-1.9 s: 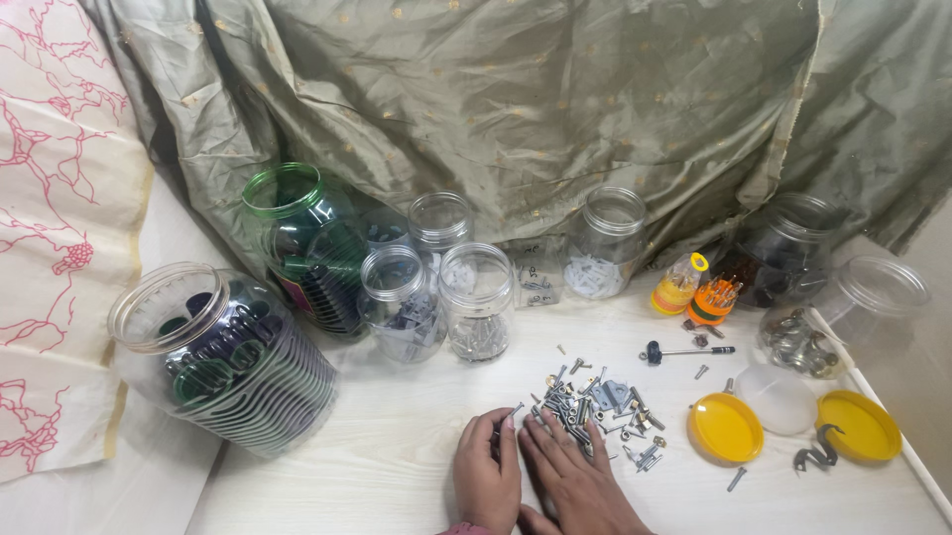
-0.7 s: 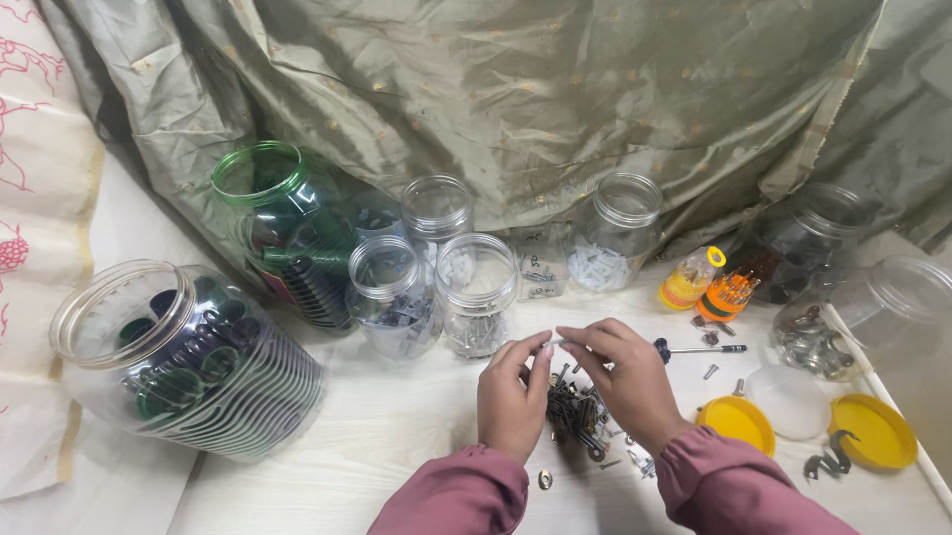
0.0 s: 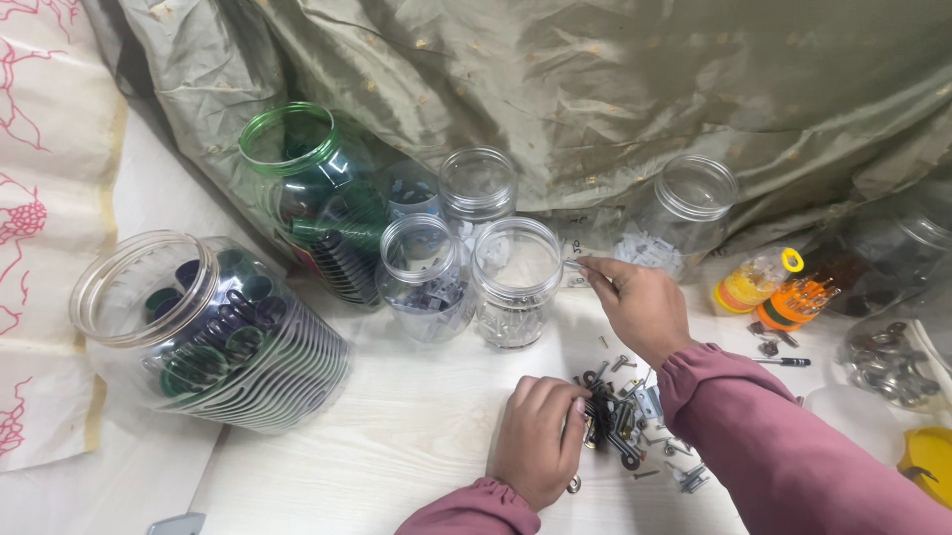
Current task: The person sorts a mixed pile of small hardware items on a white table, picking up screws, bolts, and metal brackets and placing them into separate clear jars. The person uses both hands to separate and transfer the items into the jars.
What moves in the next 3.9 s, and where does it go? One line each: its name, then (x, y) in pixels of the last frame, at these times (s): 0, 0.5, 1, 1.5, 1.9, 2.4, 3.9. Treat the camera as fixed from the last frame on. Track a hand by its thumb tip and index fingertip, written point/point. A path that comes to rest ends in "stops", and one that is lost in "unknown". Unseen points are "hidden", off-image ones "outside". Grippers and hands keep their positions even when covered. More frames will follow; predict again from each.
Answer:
left hand: (579, 406)/(582, 399) (599, 441)/(585, 399) (593, 434)/(587, 398) (594, 456)/(596, 406) (593, 479)/(593, 410) (591, 498)/(585, 435) (572, 486)/(558, 424)
right hand: (586, 273)/(581, 260) (583, 275)/(583, 254) (608, 377)/(605, 338) (625, 509)/(623, 494) (609, 518)/(606, 499) (612, 518)/(605, 482) (664, 487)/(708, 439)

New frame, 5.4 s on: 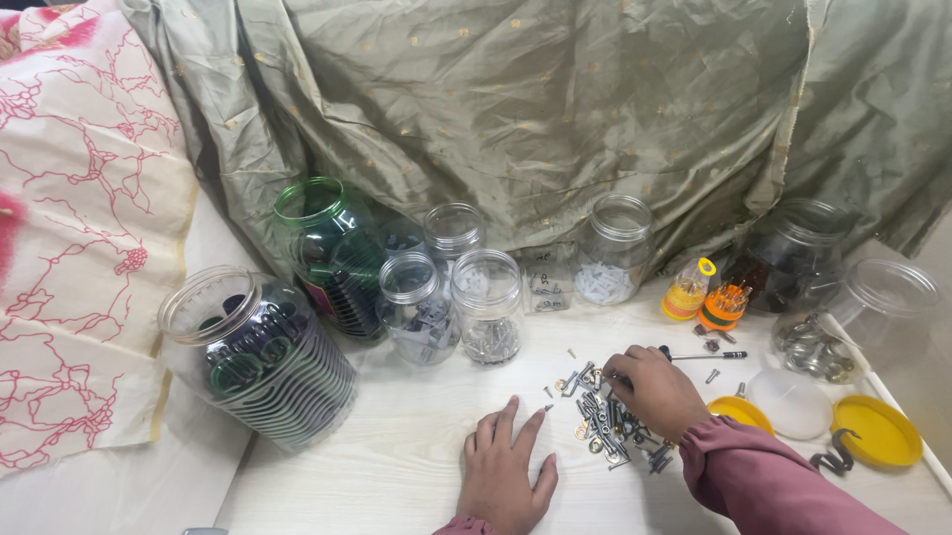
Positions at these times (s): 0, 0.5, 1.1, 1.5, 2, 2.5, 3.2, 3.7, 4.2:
thin silver screw: hidden hidden (610, 366) (596, 360) (559, 309) (569, 281) hidden hidden hidden
left hand: (549, 461)/(537, 414) (541, 456)/(531, 412) (540, 457)/(530, 416) (549, 438)/(529, 388) (572, 393)/(560, 356) (575, 413)/(557, 360) (562, 409)/(566, 388) (560, 438)/(575, 402) (562, 459)/(570, 408)
right hand: (611, 384)/(610, 377) (609, 381)/(611, 376) (613, 372)/(617, 368) (603, 369)/(607, 362) (567, 318)/(569, 310) (561, 285)/(560, 277) (566, 340)/(566, 330) (591, 408)/(580, 390) (632, 405)/(623, 392)

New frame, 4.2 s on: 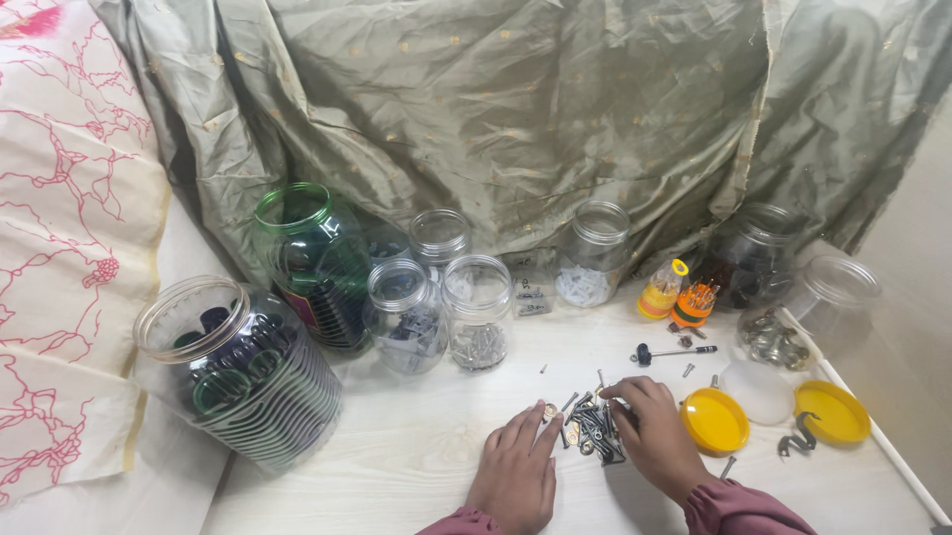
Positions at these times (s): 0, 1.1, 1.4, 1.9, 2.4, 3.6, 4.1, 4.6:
short silver screw: hidden hidden hidden (558, 441) (558, 451) (554, 281) (532, 273) (536, 281)
left hand: (550, 466)/(555, 415) (549, 468)/(558, 423) (550, 467)/(557, 423) (555, 455)/(543, 419) (551, 459)/(548, 454) (554, 289)/(561, 298) (529, 276)/(544, 284) (536, 278)/(536, 289)
right hand: (613, 409)/(604, 396) (588, 413)/(584, 404) (587, 415)/(589, 410) (572, 445)/(573, 438) (570, 460)/(571, 445) (574, 453)/(589, 407) stops

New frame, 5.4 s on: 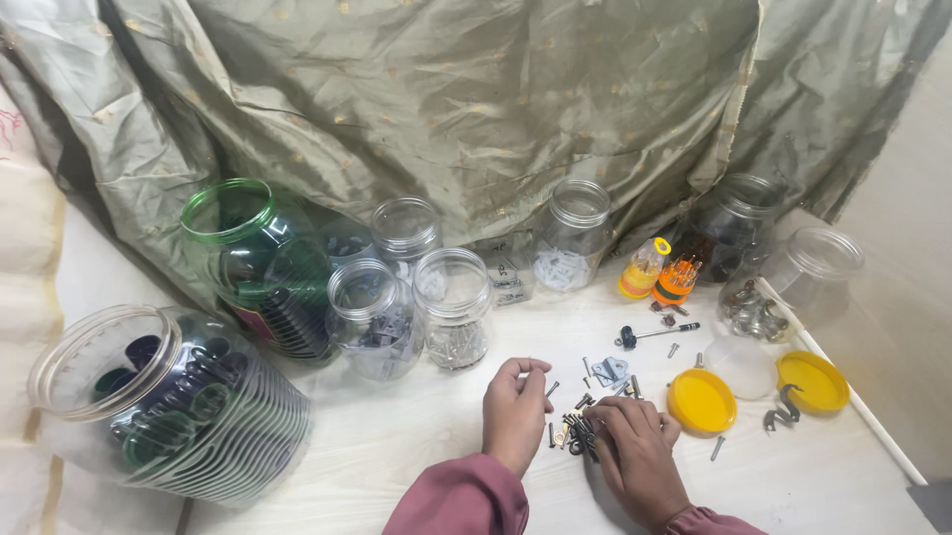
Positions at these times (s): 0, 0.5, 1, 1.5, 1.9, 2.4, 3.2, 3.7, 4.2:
gray steel bolt: (552, 389) (552, 389) (552, 389) (552, 389) (552, 389) (556, 403) (551, 391) (549, 384) (553, 324)
left hand: (538, 376)/(543, 367) (543, 430)/(526, 396) (554, 430)/(559, 393) (556, 431)/(552, 396) (559, 429)/(548, 402) (547, 413)/(555, 404) (550, 415)/(546, 401) (555, 395)/(549, 384) (559, 332)/(555, 327)

